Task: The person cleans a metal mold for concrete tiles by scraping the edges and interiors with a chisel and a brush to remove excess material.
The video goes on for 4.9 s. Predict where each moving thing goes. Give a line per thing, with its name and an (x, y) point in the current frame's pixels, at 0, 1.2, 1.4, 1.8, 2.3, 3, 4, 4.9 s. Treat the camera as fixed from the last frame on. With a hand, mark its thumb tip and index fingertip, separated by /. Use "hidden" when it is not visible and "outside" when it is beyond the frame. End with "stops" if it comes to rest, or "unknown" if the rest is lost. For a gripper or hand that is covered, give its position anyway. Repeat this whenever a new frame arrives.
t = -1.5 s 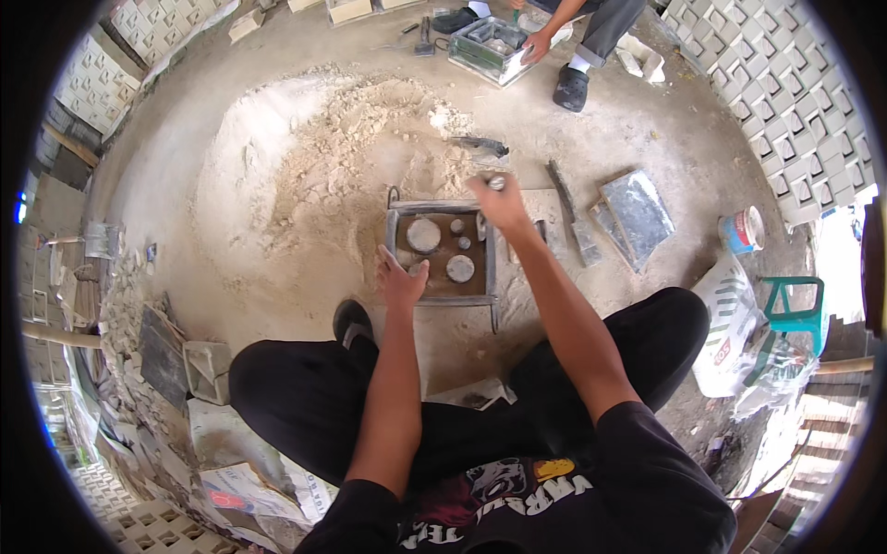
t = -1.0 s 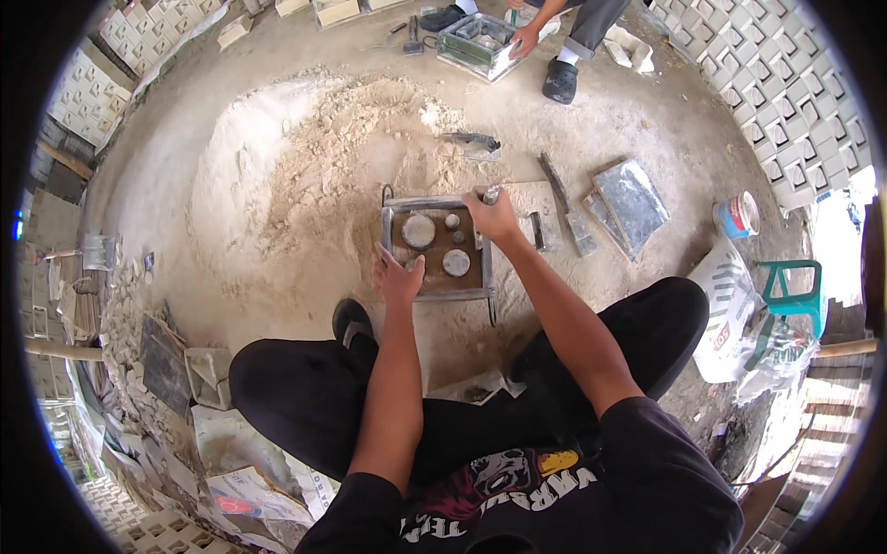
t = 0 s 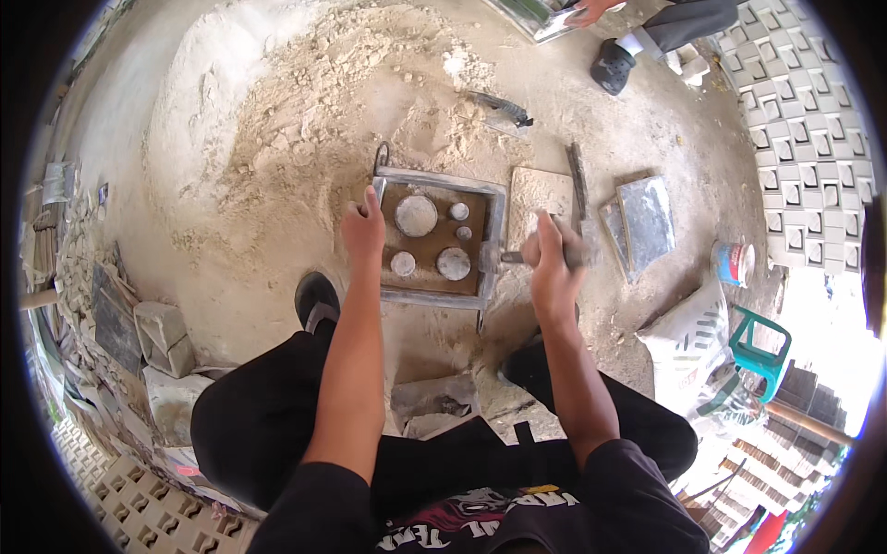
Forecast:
metal hand tamper with a block head: (532, 255) (523, 298) (535, 281) (525, 239) (529, 200) (518, 188) (526, 195) (529, 206)
left hand: (367, 187)/(368, 214) (410, 202)/(386, 168) (408, 204)/(382, 169) (411, 204)/(385, 168) (410, 204)/(384, 168) (403, 200)/(375, 166) (440, 289)/(418, 238) (437, 330)/(415, 269)
right hand: (541, 216)/(542, 256) (533, 270)/(528, 300) (554, 252)/(540, 284) (534, 203)/(525, 235) (531, 161)/(522, 189) (519, 145)/(515, 183) (534, 153)/(525, 187) (532, 164)/(524, 197)

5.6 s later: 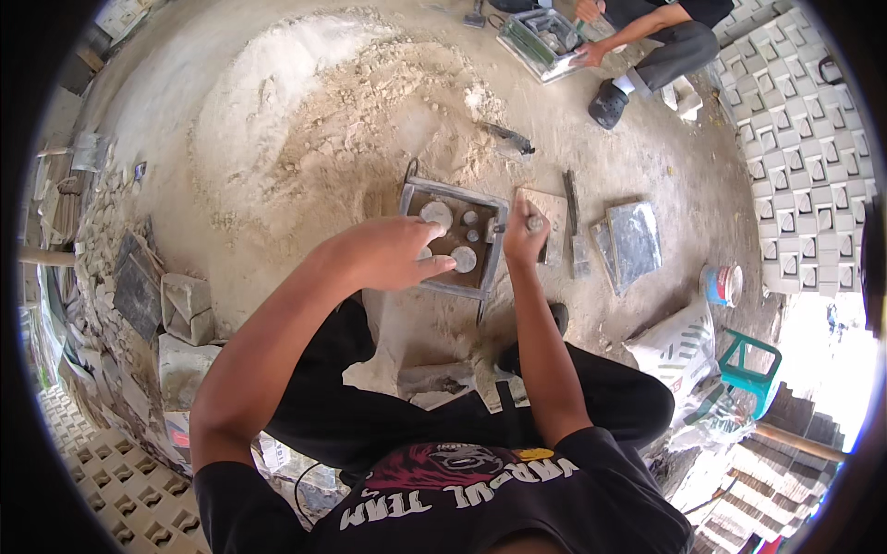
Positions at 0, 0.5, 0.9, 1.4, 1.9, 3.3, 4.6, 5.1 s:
metal hand tamper with a block head: (517, 226) (525, 227) (514, 237) (515, 237) (522, 240) (512, 279) (519, 255) (518, 242)
left hand: (448, 265)/(431, 234) (452, 281)/(436, 250) (457, 279)/(443, 249) (457, 275)/(442, 246) (394, 224)/(370, 203) (426, 253)/(393, 222) stops
right hand: (525, 192)/(518, 219) (539, 192)/(529, 219) (523, 210)/(518, 236) (521, 204)/(516, 225) (528, 206)/(522, 229) (516, 247)/(511, 275) (531, 227)/(523, 251) (534, 212)/(526, 234)

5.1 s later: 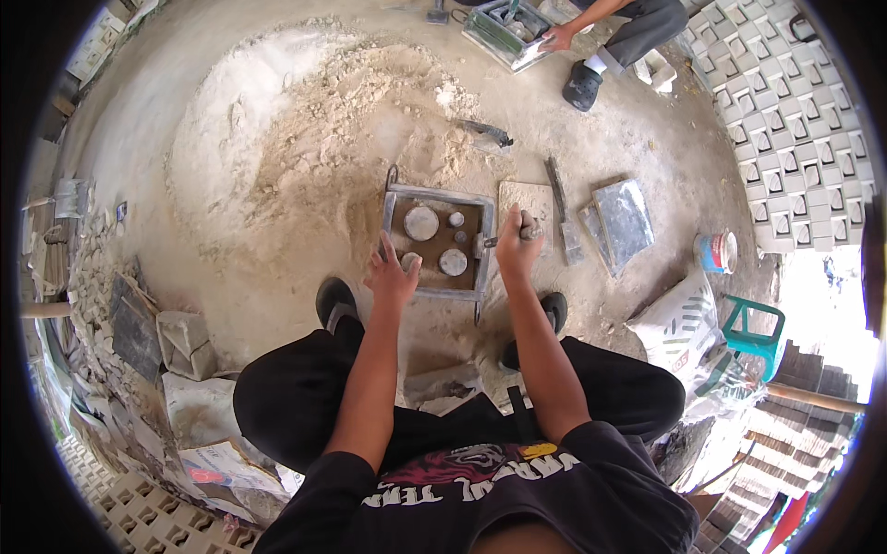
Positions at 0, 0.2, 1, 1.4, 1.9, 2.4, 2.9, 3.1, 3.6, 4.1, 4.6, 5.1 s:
metal hand tamper with a block head: (507, 238) (515, 231) (514, 197) (502, 202) (489, 203) (499, 203) (503, 203) (495, 201) (512, 203) (502, 202) (506, 223) (505, 231)
right hand: (521, 205)/(514, 229) (525, 198)/(513, 224) (516, 162)/(510, 190) (505, 165)/(501, 192) (489, 175)/(490, 202) (505, 167)/(501, 193) (516, 165)/(507, 189) (496, 164)/(492, 189) (517, 171)/(511, 195) (501, 171)/(500, 197) (500, 192)/(501, 220) (503, 196)/(498, 218)

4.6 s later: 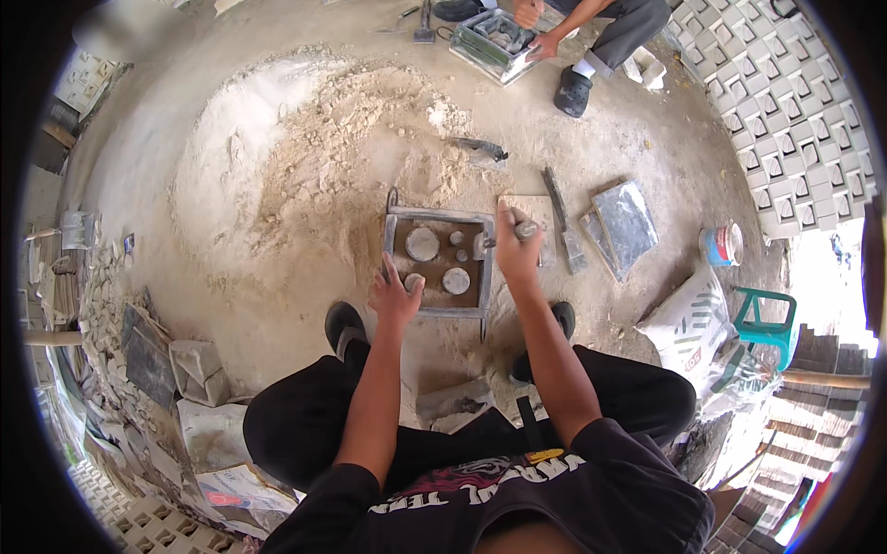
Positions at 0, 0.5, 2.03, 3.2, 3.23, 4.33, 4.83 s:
metal hand tamper with a block head: (506, 238) (504, 246) (502, 274) (502, 248) (503, 248) (498, 246) (505, 249)
right hand: (497, 208)/(501, 235) (500, 212)/(497, 233) (500, 252)/(503, 277) (490, 228)/(497, 249) (493, 227)/(499, 249) (486, 225)/(491, 244) (507, 223)/(519, 249)

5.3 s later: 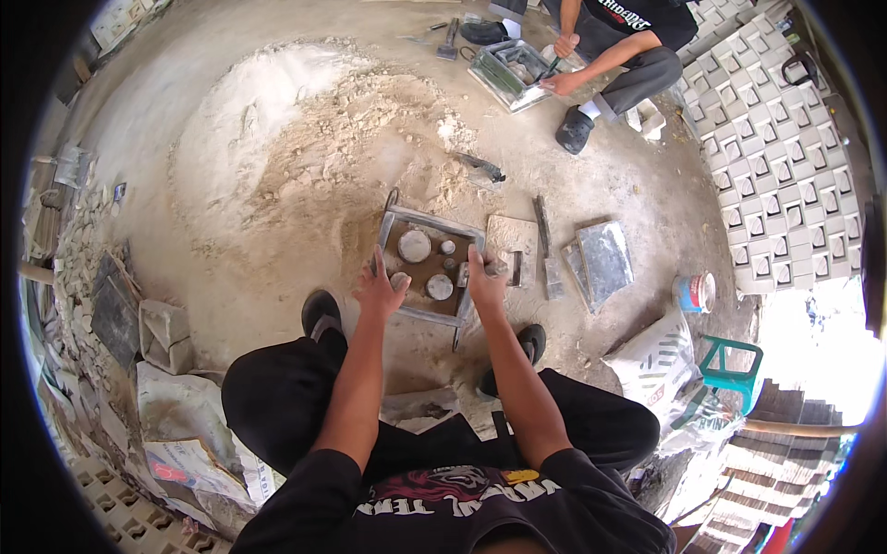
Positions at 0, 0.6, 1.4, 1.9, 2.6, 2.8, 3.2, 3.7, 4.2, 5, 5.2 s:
metal hand tamper with a block head: (484, 270) (487, 284) (471, 303) (490, 304) (498, 244) (489, 234) (486, 230) (491, 228) (463, 223) (413, 202) (413, 206)
right hand: (488, 242)/(488, 268) (484, 265)/(482, 285) (481, 280)/(476, 300) (492, 278)/(487, 302) (496, 222)/(494, 243) (480, 207)/(484, 233) (472, 212)/(484, 237) (495, 210)/(489, 233) (468, 201)/(460, 227) (408, 185)/(414, 210) (403, 185)/(407, 208)

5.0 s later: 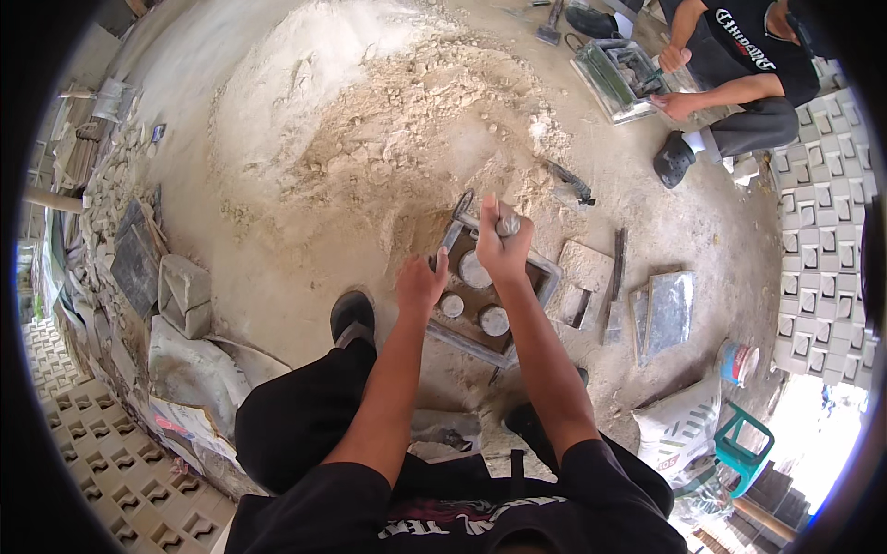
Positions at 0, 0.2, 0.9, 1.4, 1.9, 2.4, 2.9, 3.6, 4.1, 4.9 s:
metal hand tamper with a block head: (496, 229) (494, 232) (537, 245) (557, 272) (564, 292) (579, 294) (581, 289) (547, 248) (510, 242) (493, 218)
right hand: (495, 206)/(494, 237) (488, 203)/(487, 231) (519, 215)/(519, 252) (549, 246)/(551, 277) (556, 256)/(553, 283) (590, 265)/(579, 295) (583, 252)/(568, 282) (543, 219)/(533, 251) (505, 219)/(506, 245) (481, 198)/(487, 227)

